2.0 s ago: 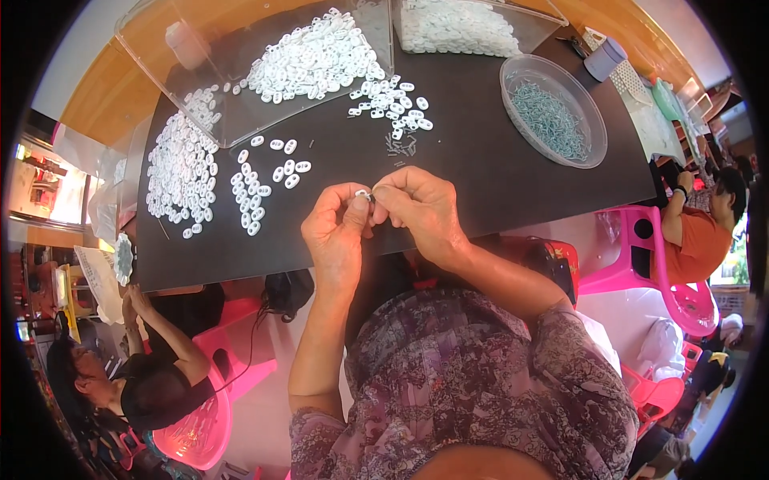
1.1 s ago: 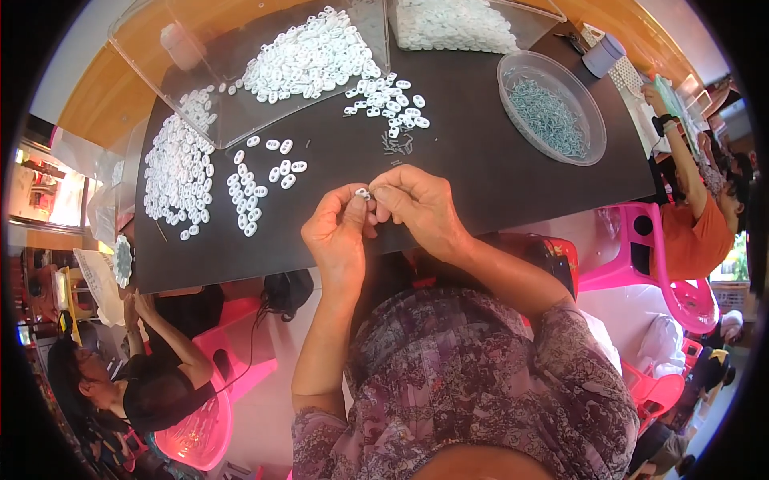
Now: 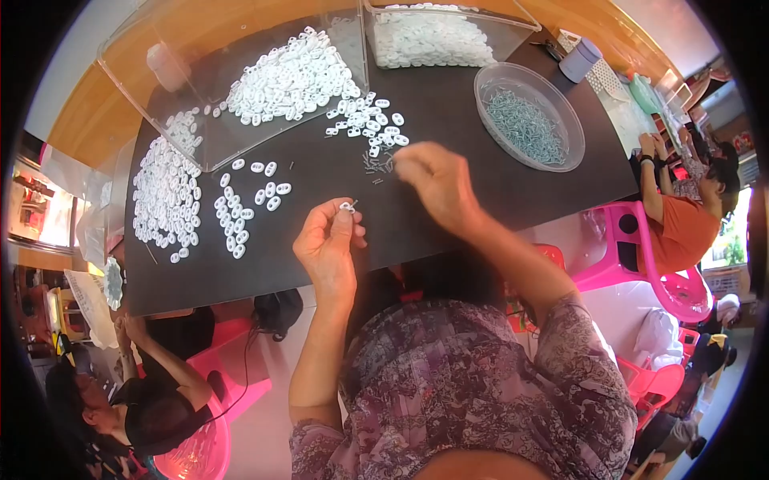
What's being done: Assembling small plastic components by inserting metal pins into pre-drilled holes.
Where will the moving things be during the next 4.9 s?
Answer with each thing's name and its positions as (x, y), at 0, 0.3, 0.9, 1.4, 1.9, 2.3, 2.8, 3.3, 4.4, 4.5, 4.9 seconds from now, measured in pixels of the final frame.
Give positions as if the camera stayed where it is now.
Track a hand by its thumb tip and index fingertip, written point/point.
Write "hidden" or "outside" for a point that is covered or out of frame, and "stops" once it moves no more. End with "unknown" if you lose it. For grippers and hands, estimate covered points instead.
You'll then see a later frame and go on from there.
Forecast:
white oval plastic piece: (346, 208) (349, 205) (347, 206) (353, 210) (356, 217) (358, 220) (354, 219) (351, 216) (365, 231) stops
white oval plastic piece: (401, 140) (403, 138) (407, 142) (376, 196) (369, 204) (366, 207) (359, 214) (354, 216) (363, 223) stops
left hand: (345, 206)/(350, 201) (346, 205)/(351, 200) (345, 205)/(350, 200) (352, 212)/(353, 199) (359, 219)/(358, 208) (361, 221)/(361, 211) (360, 218)/(355, 205) (347, 215)/(346, 202) (355, 230)/(349, 209) (355, 232)/(349, 212) (348, 229)/(348, 214)
right hand: (403, 165)/(399, 158) (407, 141)/(411, 135) (413, 142)/(416, 141) (385, 190)/(375, 186) (379, 198)/(370, 196) (377, 203)/(368, 202) (371, 208)/(363, 208) (366, 222)/(357, 209) (369, 237)/(365, 216) (368, 237)/(364, 216) (363, 239)/(364, 218)

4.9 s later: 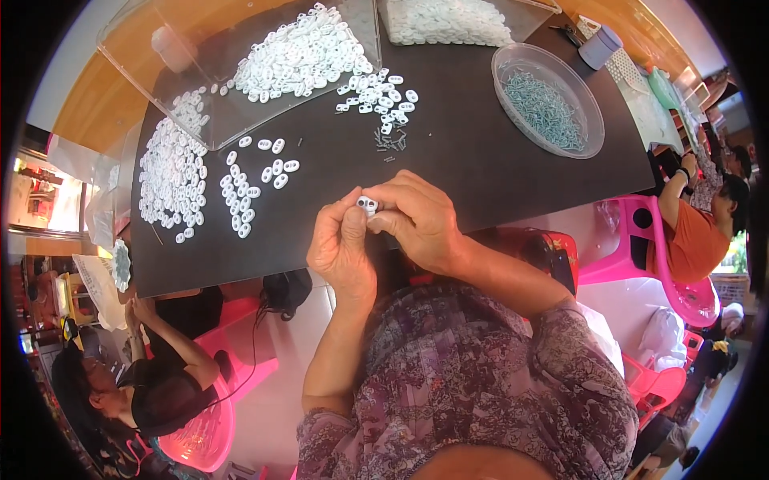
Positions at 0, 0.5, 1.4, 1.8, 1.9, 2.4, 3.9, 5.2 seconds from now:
white oval plastic piece: (370, 210) (374, 219) (368, 221) (405, 156) (434, 95) hidden hidden hidden
white oval plastic piece: (368, 203) (373, 211) (368, 218) (405, 154) (434, 93) hidden hidden hidden
small metal pin: hidden hidden hidden hidden hidden hidden (396, 146) (379, 174)
left hand: (356, 209)/(357, 193) (358, 218)/(360, 205) (351, 220)/(360, 214) (323, 172)/(323, 159) (299, 156)/(298, 143) (289, 150)/(292, 142) (331, 108)/(329, 103) (366, 175)/(370, 172)
right hand: (372, 220)/(373, 197) (372, 225)/(377, 198) (371, 219)/(370, 207) (416, 158)/(413, 152) (443, 100)/(441, 90) outside (408, 151)/(409, 148) (392, 172)/(390, 173)

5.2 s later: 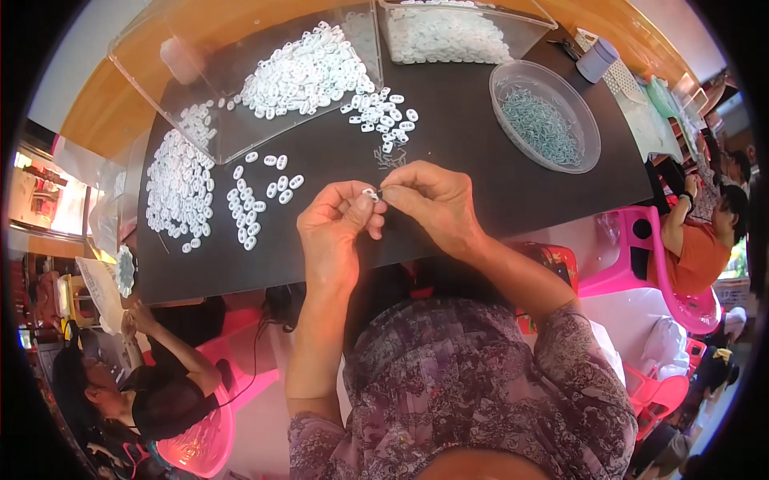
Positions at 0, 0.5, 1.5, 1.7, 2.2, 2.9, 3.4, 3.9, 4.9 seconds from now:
white oval plastic piece: (370, 193) (368, 200) (364, 213) (363, 215) (368, 211) (375, 207) (373, 204) (372, 207) (380, 220)
small metal pin: (380, 192) (377, 198) (372, 212) (371, 213) (371, 218) (382, 209) (382, 203) (381, 204) (388, 217)
white oval plastic piece: (412, 115) (412, 115) (412, 115) (412, 115) (412, 115) (412, 115) (407, 114) (423, 151) (395, 208)
left hand: (367, 193)/(371, 191) (367, 204)/(369, 200) (363, 213)/(367, 210) (363, 214)/(366, 211) unknown
right hand: (392, 191)/(390, 192) (389, 203)/(383, 203) (384, 213)/(379, 213) (383, 214)/(378, 214) (379, 219)/(381, 223) (395, 193)/(397, 195) (411, 111)/(422, 109) (427, 148)/(420, 141) (403, 212)/(395, 200)

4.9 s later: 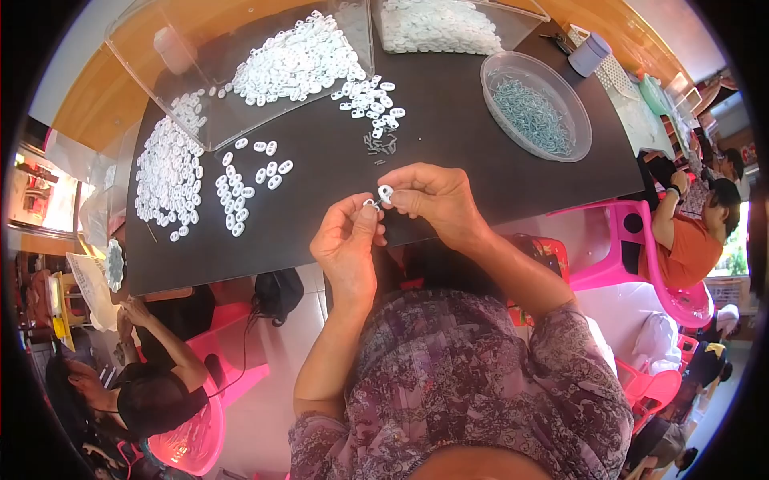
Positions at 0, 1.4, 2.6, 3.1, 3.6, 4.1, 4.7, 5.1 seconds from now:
white oval plastic piece: (370, 204) (377, 213) (380, 214) (378, 219) (375, 225) (376, 226) (371, 231) (367, 229)
white oval plastic piece: (386, 192) (376, 206) (383, 208) (379, 213) (375, 215) (375, 218) (370, 226) (365, 224)
left hand: (369, 203)/(371, 198) (370, 208)/(369, 194) (376, 212)/(374, 199) (374, 222)/(370, 201) (365, 222)/(364, 203) (365, 224)/(365, 206) (357, 229)/(362, 216) (352, 230)/(357, 218)
right hand: (393, 195)/(385, 184) (385, 216)/(380, 201) (385, 224)/(386, 201) (385, 221)/(385, 202) (377, 232)/(382, 205) (375, 234)/(380, 209) (371, 235)/(375, 216) (366, 234)/(370, 218)

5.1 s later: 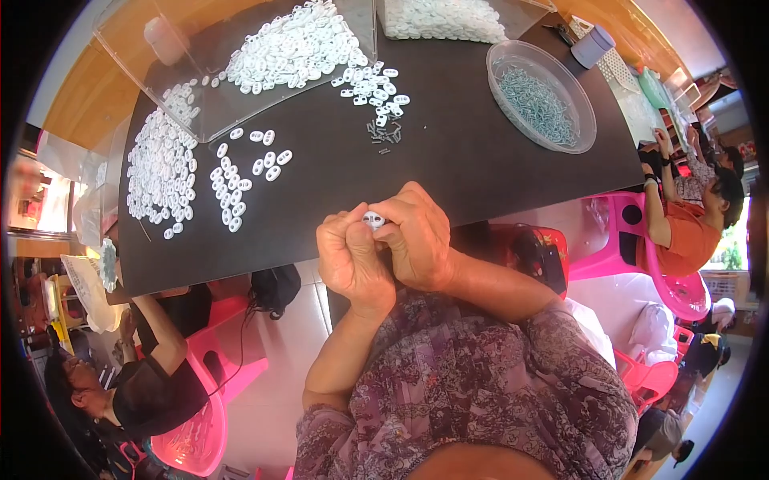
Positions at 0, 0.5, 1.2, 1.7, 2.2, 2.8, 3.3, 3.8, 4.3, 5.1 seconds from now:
white oval plastic piece: hidden hidden hidden hidden hidden hidden hidden (365, 129) (368, 167) (356, 190)
small metal pin: hidden hidden hidden hidden hidden hidden (405, 142) (403, 140) (392, 159) (367, 190)
left hand: (358, 225)/(363, 211) (357, 232)/(360, 218) (362, 224)/(364, 217) (363, 164)/(366, 154) (352, 132)/(354, 125) (367, 124)/(366, 119) (375, 120)/(367, 118) (368, 133)/(364, 120) (372, 167)/(372, 161) (352, 190)/(356, 184)
right hand: (372, 227)/(378, 211) (364, 240)/(377, 216) (369, 227)/(381, 215) outside (441, 16)/(433, 9) (403, 137)/(407, 136) (417, 138)/(421, 134) (417, 142)/(415, 133) (401, 162)/(395, 156) (376, 187)/(372, 177)

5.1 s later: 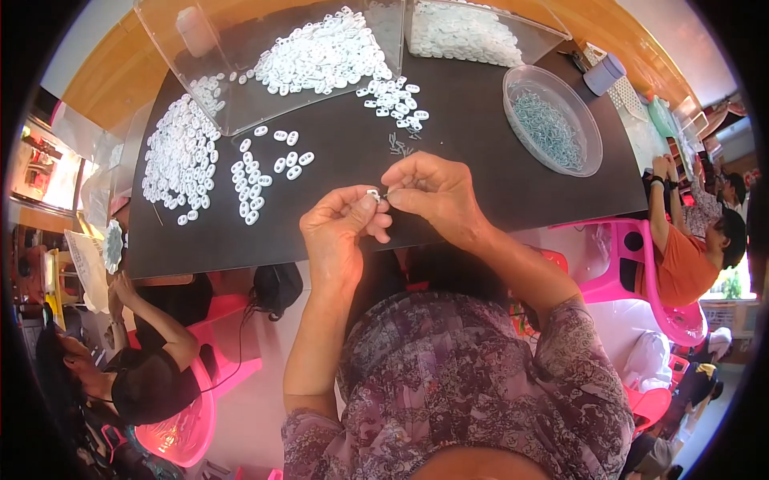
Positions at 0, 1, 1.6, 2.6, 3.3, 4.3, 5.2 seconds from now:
white oval plastic piece: (421, 115) (421, 115) (421, 115) (421, 115) (421, 115) (403, 172) (379, 193)
right hand: (394, 194)/(390, 184) (395, 198)/(392, 198) (395, 203)/(392, 202) (384, 206)/(384, 203) (409, 167)/(405, 164) (412, 173)/(401, 163) (389, 193)/(383, 183)

